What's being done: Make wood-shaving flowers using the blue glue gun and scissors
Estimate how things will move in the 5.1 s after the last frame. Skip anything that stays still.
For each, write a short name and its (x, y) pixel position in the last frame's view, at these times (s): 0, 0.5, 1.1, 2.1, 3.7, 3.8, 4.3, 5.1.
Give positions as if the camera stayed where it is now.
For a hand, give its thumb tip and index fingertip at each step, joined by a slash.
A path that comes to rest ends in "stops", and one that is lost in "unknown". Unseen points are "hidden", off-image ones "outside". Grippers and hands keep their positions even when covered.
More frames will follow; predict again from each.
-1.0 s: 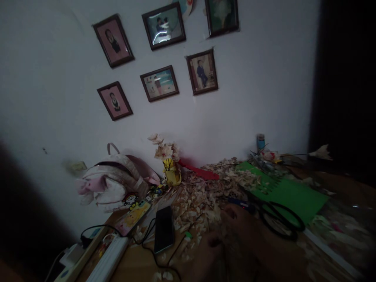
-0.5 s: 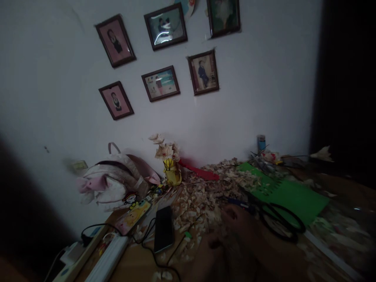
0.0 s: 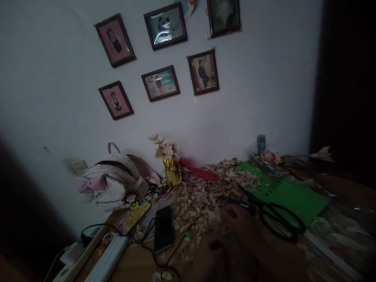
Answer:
left hand: (222, 255)/(228, 251) (218, 247)/(223, 244) (219, 250)/(224, 247) (220, 252)/(225, 249) (226, 253)/(230, 251) (226, 252)/(229, 250) (226, 256)/(229, 250) (225, 249)/(226, 249)
right hand: (223, 210)/(225, 217) (226, 208)/(222, 207) (225, 211)/(220, 208) (225, 211)/(224, 215) (224, 213)/(222, 212) (223, 213)/(222, 213) (222, 213)/(221, 211) (223, 210)/(222, 209)

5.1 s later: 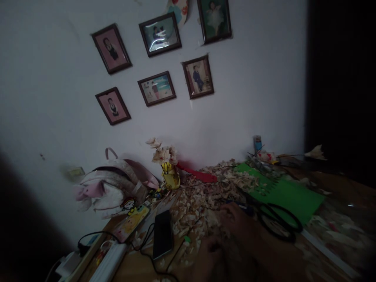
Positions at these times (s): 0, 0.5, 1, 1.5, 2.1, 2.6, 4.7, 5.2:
phone in yellow cartoon case: (132, 223) (132, 223) (132, 223) (132, 223) (132, 223) (132, 223) (132, 223) (138, 218)
thin dark flower stem: (223, 255) (224, 256) (221, 252) (219, 241) (218, 232) (217, 230) hidden hidden
left hand: (225, 253)/(226, 252) (223, 255)/(226, 253) (217, 239)/(218, 240) (208, 226)/(207, 227) (208, 224)/(208, 228) (205, 221)/(205, 223) unknown
right hand: (222, 213)/(221, 211) (223, 212)/(221, 210) (228, 206)/(225, 210) (214, 227)/(215, 239) (213, 228)/(212, 238) (213, 228)/(213, 238) (225, 220)/(219, 210) (220, 226)/(217, 213)

